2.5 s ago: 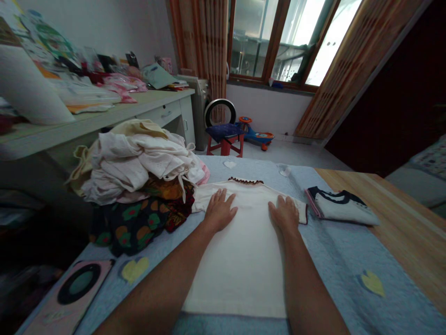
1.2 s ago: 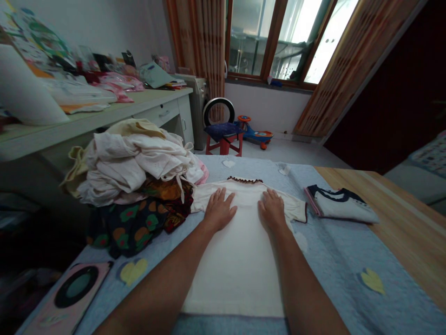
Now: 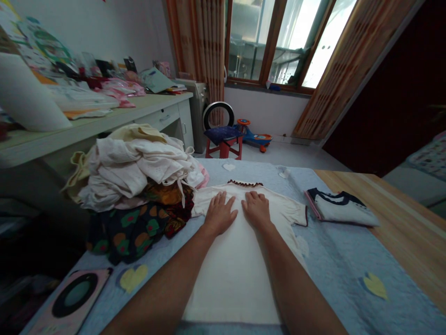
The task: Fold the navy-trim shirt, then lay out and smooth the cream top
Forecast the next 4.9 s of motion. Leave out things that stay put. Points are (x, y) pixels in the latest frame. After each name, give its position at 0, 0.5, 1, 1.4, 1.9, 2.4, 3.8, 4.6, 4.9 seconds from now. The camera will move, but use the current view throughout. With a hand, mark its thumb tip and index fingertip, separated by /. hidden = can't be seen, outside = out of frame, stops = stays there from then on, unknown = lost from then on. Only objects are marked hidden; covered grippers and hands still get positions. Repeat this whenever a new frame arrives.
left hand: (236, 211)/(234, 197) (235, 211)/(234, 197) (238, 208)/(238, 197) (245, 200)/(240, 189) (244, 199)/(238, 188) (244, 200)/(238, 188) (242, 198)/(238, 188) (238, 197)/(237, 189) (237, 197)/(237, 190)
right hand: (244, 200)/(246, 197) (248, 198)/(254, 189) (250, 197)/(256, 188) (251, 198)/(255, 188) (256, 198)/(265, 190) (258, 198)/(267, 192) (278, 205)/(284, 198) (264, 219)/(271, 207) (266, 219)/(276, 208)

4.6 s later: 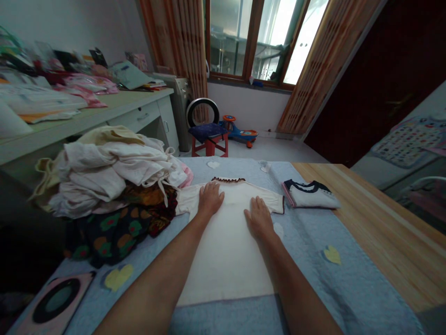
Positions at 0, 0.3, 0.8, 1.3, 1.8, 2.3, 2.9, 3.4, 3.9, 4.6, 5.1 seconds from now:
left hand: (222, 193)/(221, 186) (221, 193)/(220, 186) (217, 196)/(219, 194) (214, 217)/(212, 204) (212, 217)/(211, 205) (209, 218)/(215, 211) (221, 236)/(217, 215) (220, 234)/(217, 216) (216, 232)/(215, 215) (211, 236)/(214, 222) (210, 250)/(211, 230)
right hand: (246, 211)/(252, 199) (247, 211)/(257, 200) (249, 209)/(260, 200) (250, 209)/(261, 200) (245, 213)/(243, 205) (244, 212)/(248, 203) (249, 215)/(251, 207) (254, 225)/(252, 215) (255, 226)/(251, 217) (251, 230)/(253, 217) (249, 233)/(250, 219)

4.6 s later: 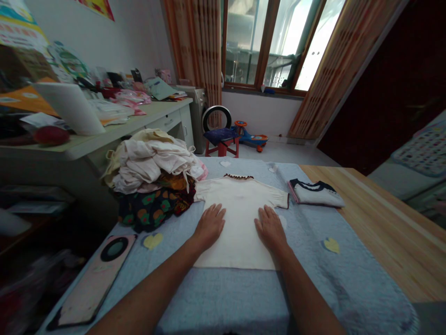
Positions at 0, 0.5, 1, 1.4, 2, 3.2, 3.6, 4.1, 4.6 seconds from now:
left hand: (222, 221)/(225, 211) (221, 232)/(223, 216) (222, 232)/(228, 226) (227, 247)/(228, 228) (224, 251)/(239, 243) (231, 257)/(235, 239) (232, 264)/(235, 236) (234, 245)/(236, 235) (239, 247)/(239, 230)
right hand: (258, 220)/(260, 209) (255, 222)/(257, 211) (250, 232)/(251, 218) (242, 242)/(246, 223) (240, 251)/(244, 226) unknown

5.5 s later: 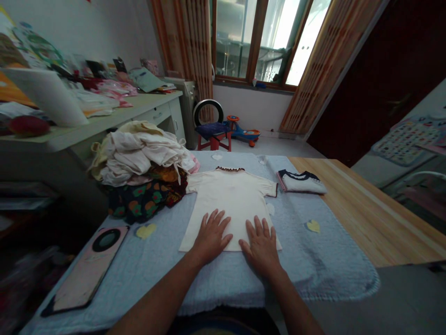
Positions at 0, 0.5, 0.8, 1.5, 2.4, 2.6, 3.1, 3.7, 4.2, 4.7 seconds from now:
right hand: (242, 240)/(247, 222) (250, 244)/(257, 225) (256, 236)/(260, 224) (250, 230)/(253, 215) (263, 234)/(256, 220) (266, 234)/(257, 221) (263, 231)/(254, 220) (234, 233)/(233, 218) (229, 242)/(231, 219) (228, 249)/(230, 220)

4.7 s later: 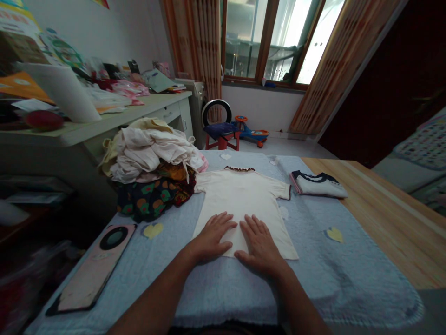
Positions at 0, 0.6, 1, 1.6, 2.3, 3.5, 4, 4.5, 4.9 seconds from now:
left hand: (229, 245)/(237, 226) (234, 251)/(238, 224) (229, 247)/(237, 226) (233, 242)/(237, 223) (233, 254)/(236, 224) (235, 235)/(237, 221) (235, 239)/(238, 221) (232, 237)/(238, 221) (231, 237)/(238, 222)
right hand: (238, 254)/(240, 223) (238, 246)/(239, 224) (241, 242)/(240, 223) (235, 251)/(239, 222) (242, 238)/(242, 222) (231, 248)/(240, 224) (246, 230)/(242, 223) (237, 237)/(239, 221) (241, 242)/(245, 222)

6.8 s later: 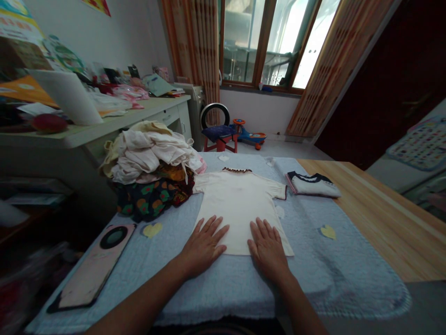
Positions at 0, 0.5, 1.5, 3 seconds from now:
left hand: (224, 246)/(229, 228) (217, 244)/(224, 228) (214, 244)/(222, 228) (222, 239)/(230, 224)

